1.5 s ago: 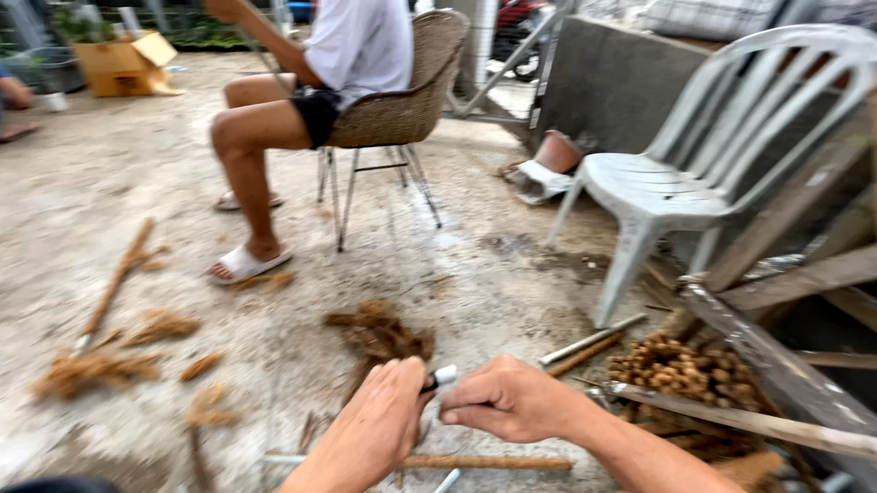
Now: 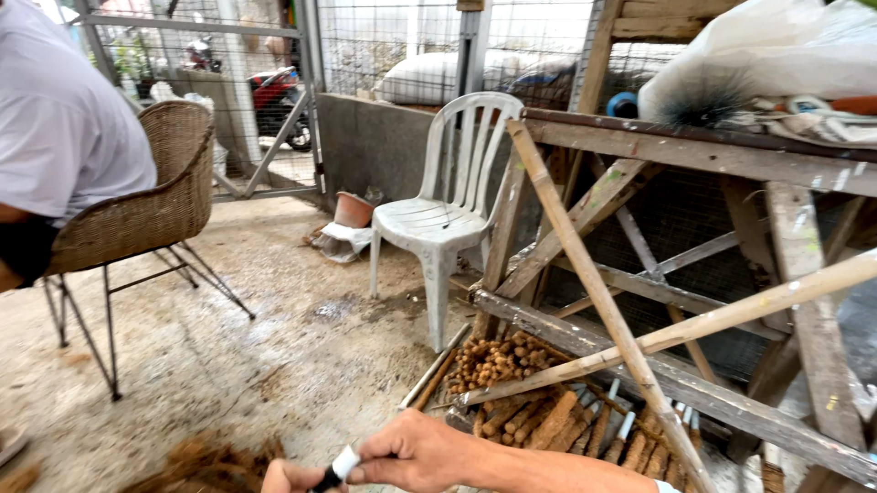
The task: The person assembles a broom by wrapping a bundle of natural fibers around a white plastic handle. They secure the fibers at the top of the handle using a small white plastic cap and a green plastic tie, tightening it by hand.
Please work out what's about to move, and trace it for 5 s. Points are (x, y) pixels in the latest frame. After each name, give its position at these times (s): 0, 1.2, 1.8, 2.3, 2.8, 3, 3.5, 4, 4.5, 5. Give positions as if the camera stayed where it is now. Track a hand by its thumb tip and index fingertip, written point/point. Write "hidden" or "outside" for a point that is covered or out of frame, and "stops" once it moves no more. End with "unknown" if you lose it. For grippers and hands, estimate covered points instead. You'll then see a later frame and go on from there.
short white pipe spool with dark thread: (337, 470) outside outside outside (291, 488) outside outside (295, 492) (292, 486) outside
right hand: (353, 480)/(347, 477) outside outside outside outside outside outside outside outside outside

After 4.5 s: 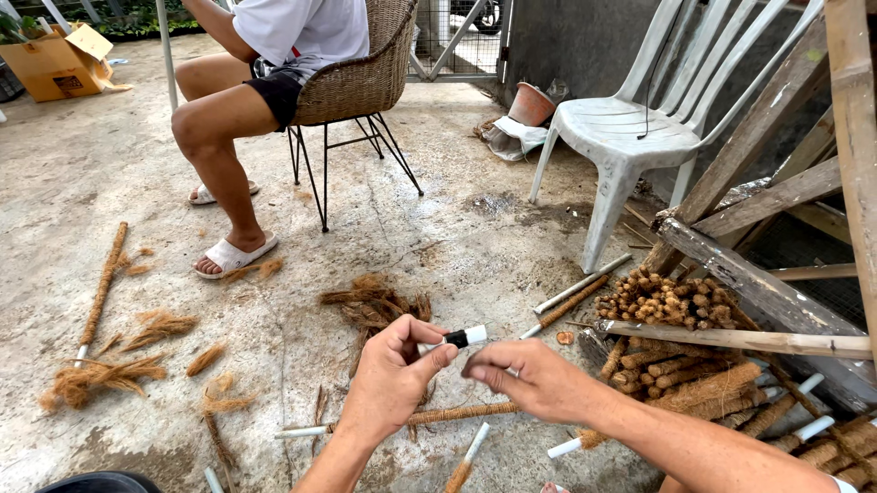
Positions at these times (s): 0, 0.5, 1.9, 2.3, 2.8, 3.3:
white pole wrapped in brown fiber: (463, 466) (468, 467) (486, 472) (489, 476) (476, 465) (488, 471)

